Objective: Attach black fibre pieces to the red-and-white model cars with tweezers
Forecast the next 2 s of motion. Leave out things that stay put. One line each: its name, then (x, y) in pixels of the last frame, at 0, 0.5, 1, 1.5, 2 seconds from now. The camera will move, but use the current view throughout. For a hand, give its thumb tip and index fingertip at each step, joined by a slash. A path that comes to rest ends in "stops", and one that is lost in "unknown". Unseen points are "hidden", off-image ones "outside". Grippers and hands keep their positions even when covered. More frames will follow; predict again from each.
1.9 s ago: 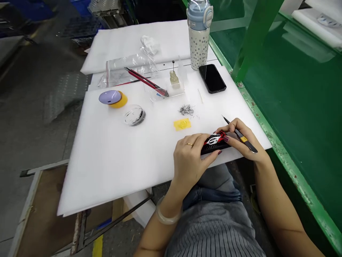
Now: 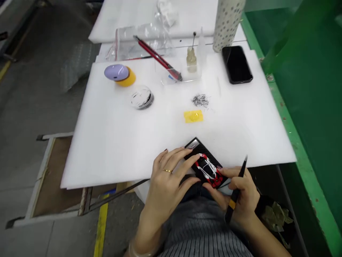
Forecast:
black tweezers with yellow band: (236, 191) (238, 184) stops
left hand: (200, 174)/(199, 156) (199, 173)/(201, 162) stops
right hand: (208, 182)/(230, 191) (207, 189)/(229, 190) (208, 189)/(230, 195) (207, 188)/(231, 195) (208, 184)/(226, 190)

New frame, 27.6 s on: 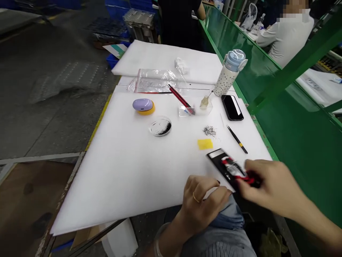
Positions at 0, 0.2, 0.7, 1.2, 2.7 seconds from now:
red-and-white model car on black base: (232, 170) (211, 176) (205, 182) stops
thin glue applicator needle: (211, 94) (211, 94) (207, 94) (207, 154) (208, 149)
left hand: (223, 188)/(222, 190) (207, 184)/(210, 190) (190, 183)/(197, 190) (194, 184)/(197, 190) (194, 184)/(197, 190)
right hand: (240, 176)/(257, 182) (210, 188)/(230, 187) (206, 89)/(209, 97) (215, 135)/(220, 150) (212, 138)/(215, 150)

